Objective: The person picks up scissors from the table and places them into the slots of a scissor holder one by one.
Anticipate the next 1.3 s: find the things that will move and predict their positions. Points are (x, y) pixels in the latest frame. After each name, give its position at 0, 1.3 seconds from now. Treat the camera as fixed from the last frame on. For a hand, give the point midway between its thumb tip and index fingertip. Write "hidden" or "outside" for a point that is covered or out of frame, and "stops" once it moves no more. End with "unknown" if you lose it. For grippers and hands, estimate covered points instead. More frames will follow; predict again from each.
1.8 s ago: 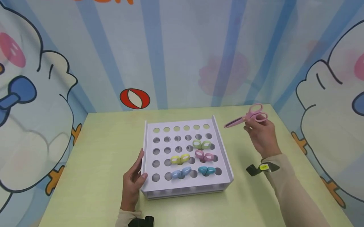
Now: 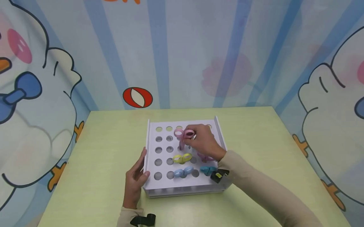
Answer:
pink scissors: (184, 137) (181, 148)
right hand: (183, 137) (181, 147)

